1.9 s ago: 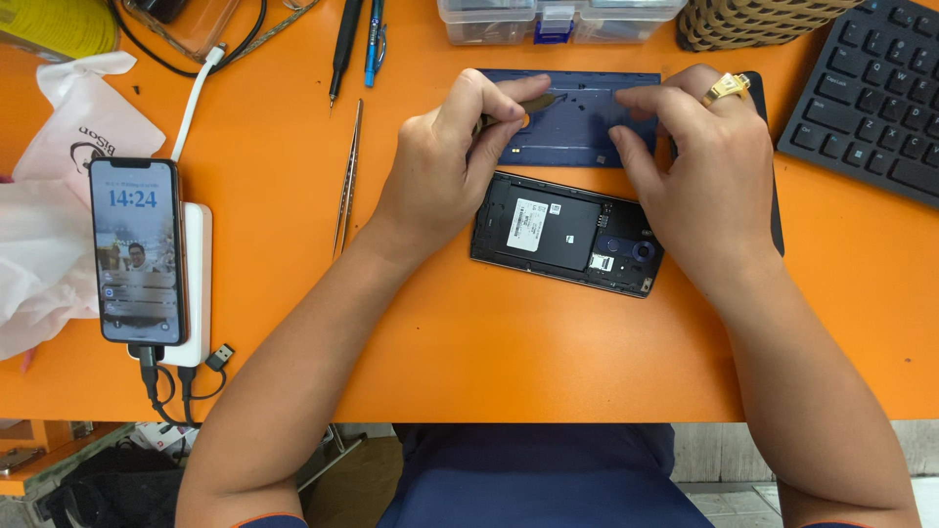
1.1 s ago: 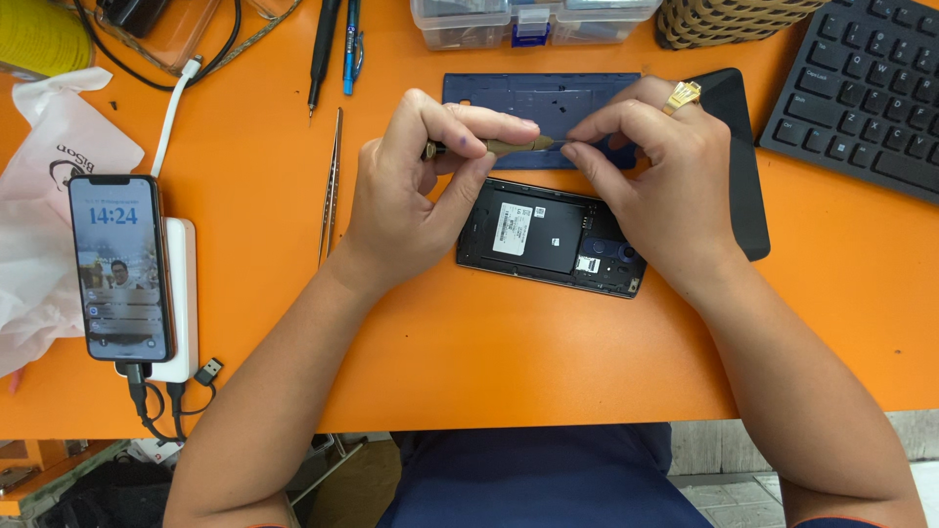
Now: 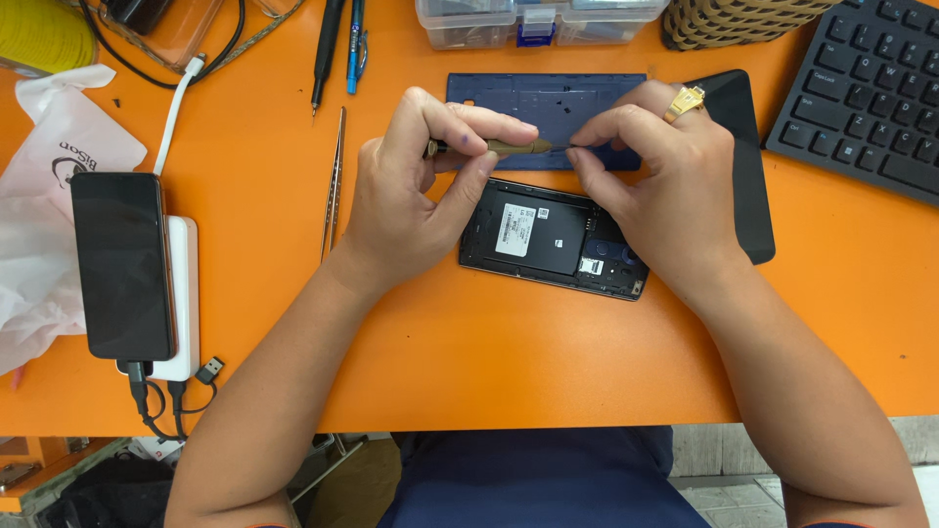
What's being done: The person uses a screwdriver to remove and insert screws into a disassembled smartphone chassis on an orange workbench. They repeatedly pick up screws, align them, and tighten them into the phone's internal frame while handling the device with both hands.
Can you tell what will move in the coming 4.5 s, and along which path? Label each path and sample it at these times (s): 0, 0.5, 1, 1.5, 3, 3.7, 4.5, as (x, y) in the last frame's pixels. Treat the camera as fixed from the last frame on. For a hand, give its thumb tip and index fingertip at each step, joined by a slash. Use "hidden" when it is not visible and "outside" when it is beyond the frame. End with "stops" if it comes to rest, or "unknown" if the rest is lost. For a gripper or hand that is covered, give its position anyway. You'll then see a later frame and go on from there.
tan precision screwdriver: (499, 147) (492, 144) (472, 160) (489, 163) hidden hidden hidden
left hand: (493, 150)/(468, 152) (492, 143)/(459, 141) (493, 170)/(482, 127) (502, 176)/(499, 138) (518, 155)/(570, 135) (507, 164)/(566, 139) (518, 170)/(569, 144)
right hand: (572, 142)/(582, 146) (569, 142)/(585, 151) (543, 192)/(544, 176) (543, 190)/(534, 178) (540, 176)/(550, 187) (542, 181)/(555, 191) (538, 183)/(551, 192)

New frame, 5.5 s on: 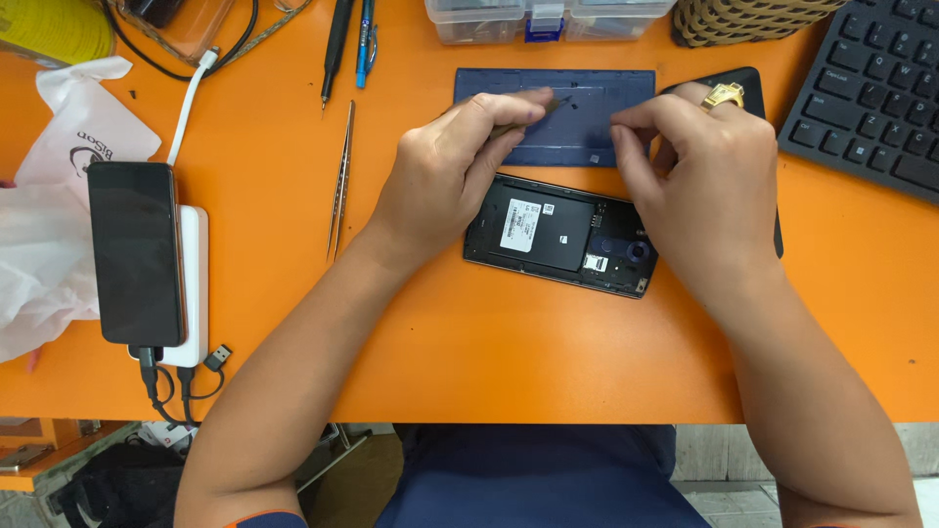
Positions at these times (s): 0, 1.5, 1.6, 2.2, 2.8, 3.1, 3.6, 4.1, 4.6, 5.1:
tan precision screwdriver: (514, 122) (514, 141) (512, 142) (500, 150) (504, 152) (509, 159) (498, 175) hidden hidden hidden
left hand: (520, 131)/(536, 119) (504, 142)/(493, 135) (503, 140)/(497, 127) (493, 148)/(486, 141) (498, 149)/(484, 142) (507, 164)/(497, 156) (467, 169)/(489, 164) (482, 178)/(506, 176) (519, 189)/(519, 192) (485, 186)/(526, 177)
right hand: (629, 125)/(620, 133) (580, 132)/(598, 136) (577, 136)/(592, 142) (566, 153)/(584, 158) (571, 151)/(587, 160) (564, 158)/(582, 164) (519, 281)/(524, 171) (517, 281)/(534, 181) (517, 275)/(544, 192) (515, 273)/(549, 183)

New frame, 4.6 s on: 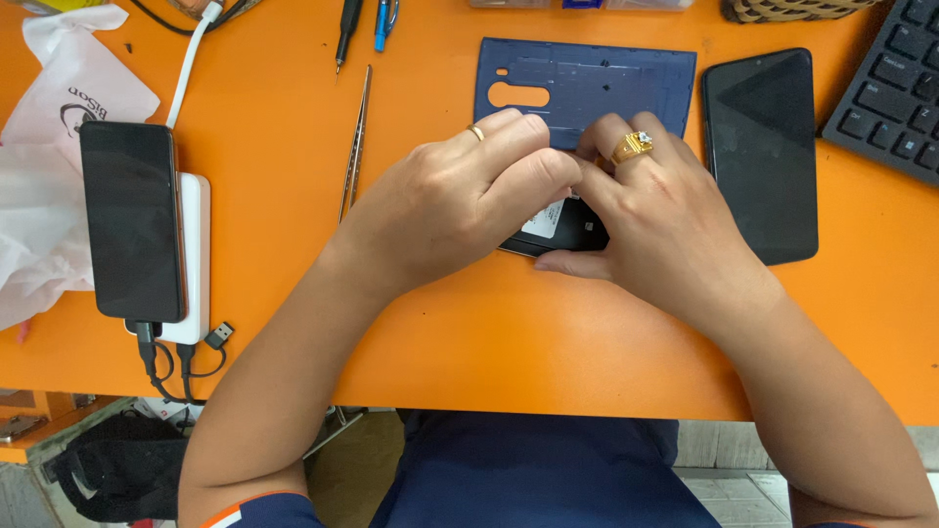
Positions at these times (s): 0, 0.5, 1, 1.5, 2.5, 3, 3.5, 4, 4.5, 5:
tan precision screwdriver: hidden hidden hidden hidden (504, 137) (560, 92) (543, 101) (548, 123) (549, 125) (518, 136)
left hand: (555, 169)/(555, 173) (517, 165)/(564, 156) (520, 167)/(577, 168) (550, 179)/(572, 187) (508, 140)/(539, 85) (540, 102)/(563, 114) (538, 97)/(549, 97) (532, 121)/(536, 117) (532, 122)/(532, 118) (526, 134)/(536, 115)
right hand: (536, 261)/(572, 174) (534, 259)/(578, 165) (536, 259)/(571, 159) (538, 265)/(572, 188) (539, 264)/(554, 170) (634, 149)/(639, 125) (641, 129)/(651, 87) (612, 127)/(626, 127) (611, 126)/(628, 132) (583, 158)/(616, 104)

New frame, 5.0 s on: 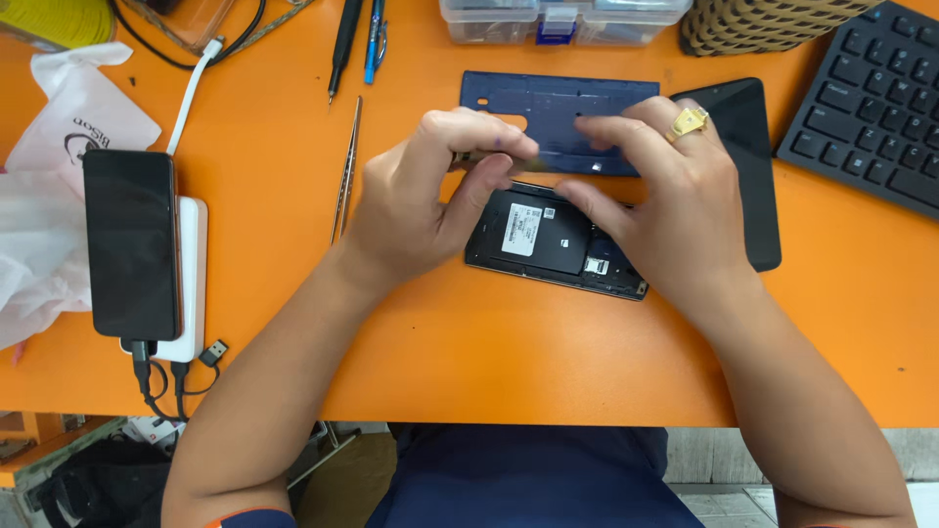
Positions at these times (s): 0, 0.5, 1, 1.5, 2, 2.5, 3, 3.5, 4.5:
tan precision screwdriver: (491, 160) hidden hidden hidden hidden hidden hidden hidden (520, 130)
left hand: (499, 158)/(507, 141) (473, 168)/(505, 168) (482, 170)/(507, 177) (463, 181)/(508, 170) (470, 180)/(485, 186) (500, 194)/(485, 179) (514, 228)/(514, 170) (465, 182)/(523, 174) (515, 139)/(539, 118)
right hand: (557, 178)/(584, 129) (513, 283)/(527, 184) (517, 284)/(526, 183) (512, 282)/(528, 183) (513, 281)/(525, 184) (514, 280)/(526, 183) (509, 279)/(527, 179) (514, 280)/(529, 172) (614, 158)/(611, 147)

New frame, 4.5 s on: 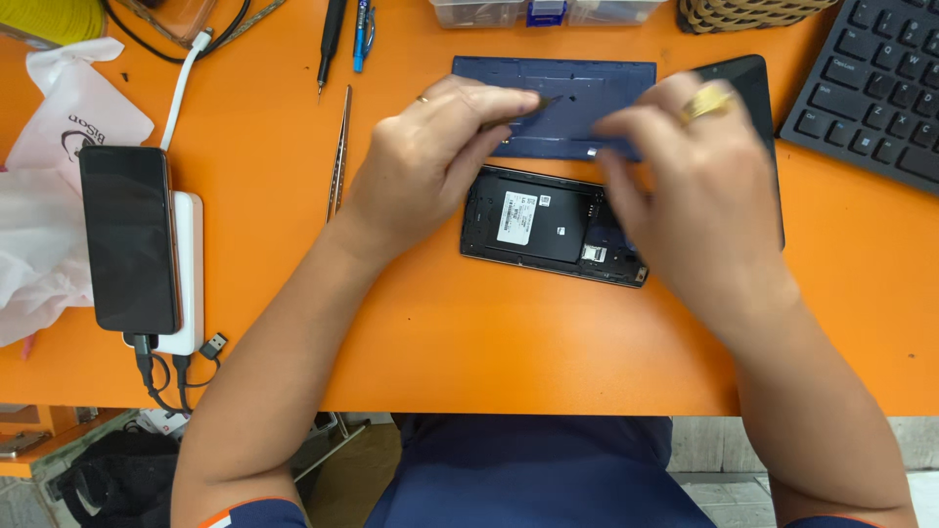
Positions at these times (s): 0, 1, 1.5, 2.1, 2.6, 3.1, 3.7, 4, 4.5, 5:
tan precision screwdriver: (511, 116) (500, 136) (504, 139) (507, 145) hidden hidden hidden hidden hidden hidden
left hand: (506, 125)/(530, 103) (486, 125)/(497, 118) (490, 130)/(500, 117) (499, 141)/(510, 132) (473, 176)/(491, 164) (490, 186)/(511, 183) (480, 189)/(506, 196) (468, 195)/(503, 191) (449, 199)/(486, 198) (446, 200)/(482, 200)
right hand: (610, 143)/(606, 131) (578, 134)/(589, 121) (575, 130)/(591, 136) (575, 131)/(594, 140) (512, 276)/(529, 175) (517, 274)/(526, 175) (518, 276)/(534, 183) (514, 271)/(535, 184) (514, 270)/(527, 180) (518, 271)/(525, 174)

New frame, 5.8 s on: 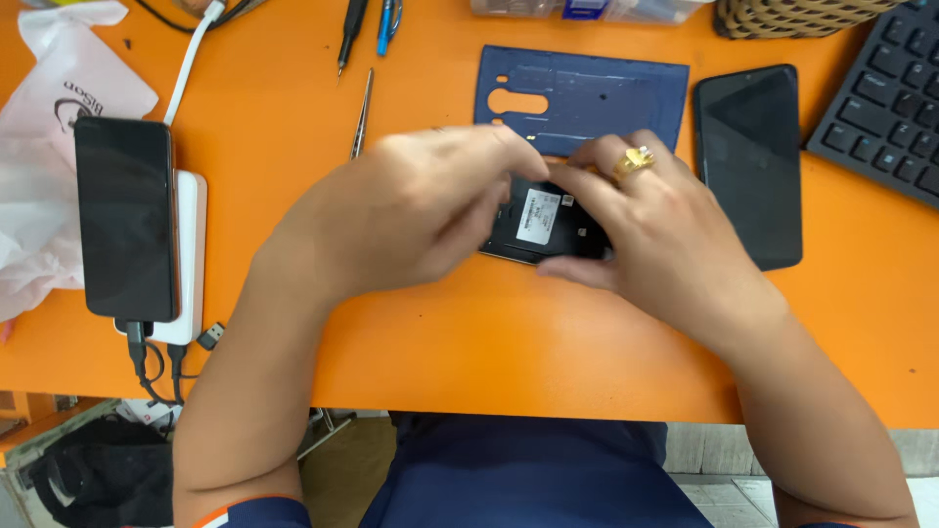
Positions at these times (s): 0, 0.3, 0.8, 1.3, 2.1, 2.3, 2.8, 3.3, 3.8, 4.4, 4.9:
tan precision screwdriver: hidden (551, 120) (573, 107) (563, 122) (563, 125) (566, 131) (564, 137) (561, 139) (558, 142) hidden hidden
tiny black screw: (602, 94) (602, 94) (602, 94) (605, 104) (610, 120) (612, 124) (604, 135) (604, 137) (603, 138) hidden hidden
left hand: (490, 182)/(531, 176) (529, 126)/(555, 115) (549, 117)/(569, 108) (547, 122)/(574, 111) (544, 124)/(571, 114) (548, 131)/(574, 121) (543, 139)/(566, 121) (544, 143)/(567, 121) (545, 143)/(569, 121) (521, 194)/(535, 202) (524, 214)/(530, 227)
right hand: (544, 270)/(552, 169) (690, 113)/(687, 96) (643, 135)/(651, 95) (614, 136)/(633, 99) (609, 128)/(624, 101) (601, 130)/(615, 113) (601, 131)/(630, 136) (603, 132)/(632, 134) (605, 130)/(630, 135) (537, 280)/(553, 171) (544, 267)/(546, 167)

